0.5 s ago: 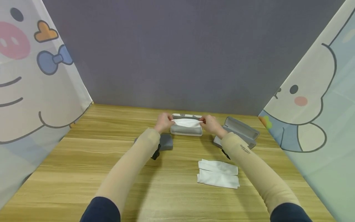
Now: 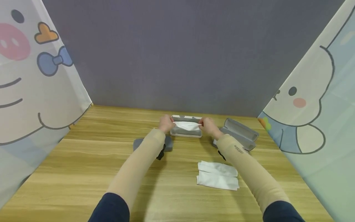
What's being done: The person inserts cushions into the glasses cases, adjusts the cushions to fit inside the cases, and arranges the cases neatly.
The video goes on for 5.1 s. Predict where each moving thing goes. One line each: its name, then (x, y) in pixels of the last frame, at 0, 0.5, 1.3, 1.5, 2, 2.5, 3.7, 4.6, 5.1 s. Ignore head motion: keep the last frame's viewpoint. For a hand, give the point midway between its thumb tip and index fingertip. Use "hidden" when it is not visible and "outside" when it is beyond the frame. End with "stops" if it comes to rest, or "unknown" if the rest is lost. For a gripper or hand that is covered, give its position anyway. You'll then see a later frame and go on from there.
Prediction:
left hand: (173, 126) (171, 129) (172, 131) (171, 132) (172, 131) (173, 129) (174, 118) stops

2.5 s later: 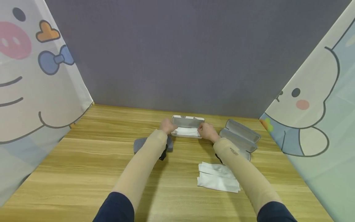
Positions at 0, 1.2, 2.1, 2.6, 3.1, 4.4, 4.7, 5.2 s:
left hand: (173, 130) (175, 119) (173, 118) (175, 119) (175, 119) (176, 123) stops
right hand: (199, 130) (200, 125) (202, 122) (202, 122) (201, 123) (201, 127) stops

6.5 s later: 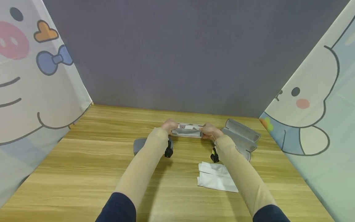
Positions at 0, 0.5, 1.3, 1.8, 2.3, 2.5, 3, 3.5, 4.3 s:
white glasses case with gray spots: (187, 130) (187, 130) (188, 131) (188, 131) (187, 131) (187, 131) (183, 130) (174, 129) (157, 128)
left hand: (175, 126) (173, 125) (174, 130) (175, 131) (176, 130) (176, 131) (173, 130) (163, 131) (142, 130)
right hand: (201, 128) (202, 129) (199, 135) (199, 136) (199, 136) (200, 136) (194, 136) (187, 133) (170, 133)

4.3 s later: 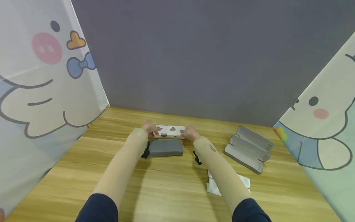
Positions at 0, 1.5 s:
left hand: (154, 133) (160, 119)
right hand: (181, 137) (191, 125)

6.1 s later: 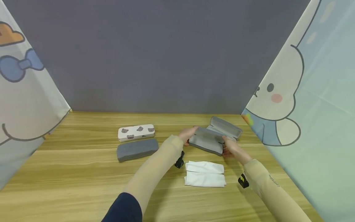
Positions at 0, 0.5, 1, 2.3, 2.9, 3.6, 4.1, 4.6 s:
open gray glasses case: (207, 141) (201, 140) (195, 139) (185, 139) stops
left hand: (195, 129) (190, 129) (183, 128) (174, 130) (174, 132) (184, 125) (195, 139) (194, 156)
right hand: (226, 144) (219, 142) (212, 140) (201, 138) (207, 134) (216, 136) (222, 142) (223, 153)

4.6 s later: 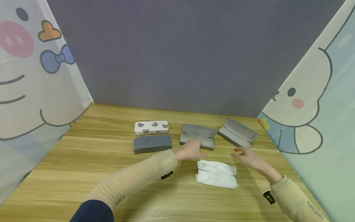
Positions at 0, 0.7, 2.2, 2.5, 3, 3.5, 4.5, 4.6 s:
folded white cloth cushion: (217, 167) (217, 167) (217, 167) (217, 166) (215, 159) (212, 151) (206, 132) (206, 131)
left hand: (206, 154) (202, 166) (201, 167) (199, 165) (198, 159) (196, 150) (191, 130) (191, 128)
right hand: (235, 154) (233, 169) (232, 176) (230, 175) (229, 167) (228, 158) (221, 139) (220, 137)

